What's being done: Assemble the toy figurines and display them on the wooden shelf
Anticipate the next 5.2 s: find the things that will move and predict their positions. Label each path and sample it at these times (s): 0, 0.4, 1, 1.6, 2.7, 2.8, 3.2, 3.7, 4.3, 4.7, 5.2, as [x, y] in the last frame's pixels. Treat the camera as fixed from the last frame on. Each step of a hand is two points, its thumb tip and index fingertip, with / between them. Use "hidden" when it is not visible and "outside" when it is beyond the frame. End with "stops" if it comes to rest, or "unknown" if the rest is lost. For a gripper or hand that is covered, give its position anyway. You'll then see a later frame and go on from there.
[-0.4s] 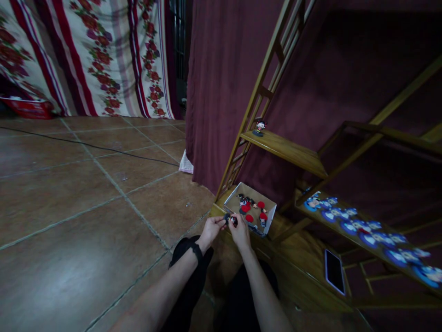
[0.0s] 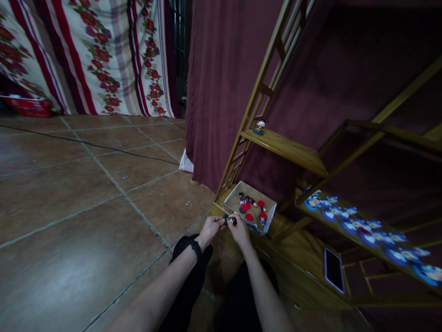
black-haired doll figurine: [232, 221] [232, 223] [230, 226] [227, 218] [227, 215] [226, 214] [227, 217] [227, 216] [230, 216] [229, 216] [227, 219]
round gray figurine base: [226, 219] [225, 224] [225, 228] [225, 224] [226, 221] [226, 221] [228, 223] [228, 222] [227, 217] [226, 214] [226, 212]
left hand: [228, 220]/[228, 223] [227, 222]/[227, 226] [229, 224]/[225, 228] [227, 219]/[225, 221] [225, 219]/[224, 219] [224, 218]/[225, 218] [226, 220]/[226, 220] [226, 220]/[227, 219] [227, 219]/[224, 216] [225, 217]/[222, 214] [224, 218]/[221, 213]

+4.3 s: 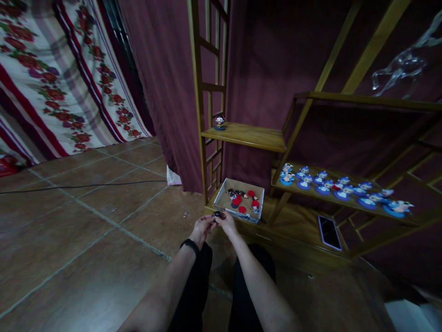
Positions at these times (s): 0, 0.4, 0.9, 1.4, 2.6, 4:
black-haired doll figurine: [218, 215] [216, 215] [213, 218] [210, 214] [217, 215] [214, 119]
round gray figurine base: [215, 217] [213, 214] [212, 212] [212, 222] [218, 222] [215, 130]
left hand: [215, 218]/[212, 217] [212, 217]/[209, 215] [210, 218]/[207, 214] [210, 216]/[209, 214] [214, 217]/[214, 215] [203, 214]/[206, 212]
right hand: [216, 218]/[217, 216] [215, 219]/[215, 214] [217, 219]/[213, 215] [213, 217]/[213, 214] [213, 223]/[214, 216] [210, 132]/[213, 131]

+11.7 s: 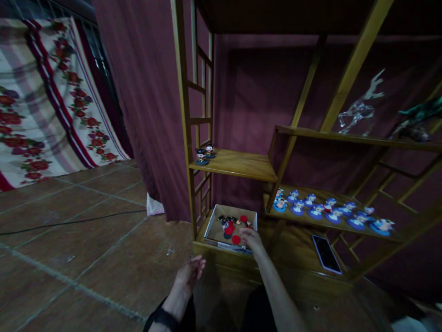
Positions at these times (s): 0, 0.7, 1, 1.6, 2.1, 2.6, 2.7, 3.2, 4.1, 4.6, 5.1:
black-haired doll figurine: [223, 219] [223, 219] [223, 219] [223, 220] [222, 220] [235, 227] [240, 230] [250, 223] [248, 216] [231, 223] [222, 224]
round gray figurine base: [227, 235] [227, 235] [227, 235] [227, 235] [227, 235] [227, 235] [227, 235] [227, 235] [231, 229] [218, 226] [213, 223]
left hand: [201, 259]/[201, 254] [207, 226]/[207, 223] [205, 224]/[205, 220] [204, 223]/[205, 219] [207, 224]/[208, 221] [209, 227]/[210, 223] [209, 228]/[209, 224] [216, 226]/[216, 227] [233, 230]/[232, 223] [218, 230]/[215, 225] [215, 227]/[213, 221]
right hand: [241, 232]/[240, 231] [231, 224]/[227, 218] [223, 229]/[218, 223] [218, 219]/[219, 217] [219, 221]/[218, 217] [235, 221]/[231, 223] [239, 221]/[237, 223] [245, 222]/[246, 220] [248, 214]/[248, 214] [227, 224]/[228, 221] [219, 224]/[219, 221]

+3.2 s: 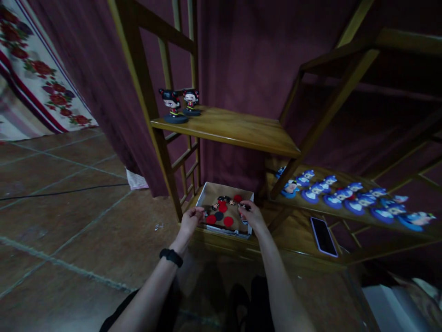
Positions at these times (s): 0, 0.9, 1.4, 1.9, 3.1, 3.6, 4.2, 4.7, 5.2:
black-haired doll figurine: [245, 207] [243, 199] [222, 208] [210, 208] [212, 213] [212, 215] [204, 217] stops
round gray figurine base: [219, 216] [221, 212] [204, 211] [198, 208] [204, 213] [205, 219] [208, 225] stops
left hand: [202, 210]/[202, 210] [224, 213]/[223, 206] [204, 217]/[201, 210] [199, 214]/[197, 206] [204, 218]/[205, 212] [205, 222]/[202, 218] [204, 226]/[203, 220] [206, 220]/[204, 216] [203, 223]/[201, 219]
right hand: [239, 207]/[240, 203] [244, 198]/[243, 197] [216, 210]/[218, 206] [205, 210]/[205, 205] [209, 215]/[206, 211] [209, 219]/[210, 207] [207, 220]/[208, 220] stops

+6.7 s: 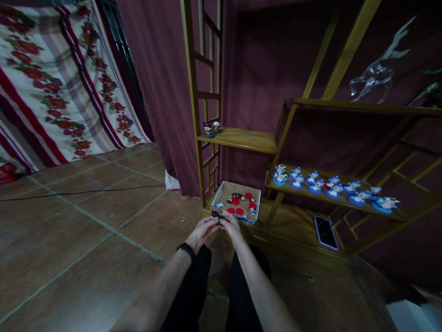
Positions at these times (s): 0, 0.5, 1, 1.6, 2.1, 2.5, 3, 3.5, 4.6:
round gray figurine base: [218, 222] [218, 222] [218, 224] [212, 218] [212, 216] [211, 216] [213, 223] [220, 221] [217, 219]
left hand: [218, 222]/[217, 219] [217, 220]/[218, 217] [218, 222]/[218, 219] [214, 220]/[208, 213] [213, 219]/[211, 214] [211, 218]/[209, 215] [212, 220]/[212, 218] [218, 222]/[218, 216] [219, 221]/[217, 214]

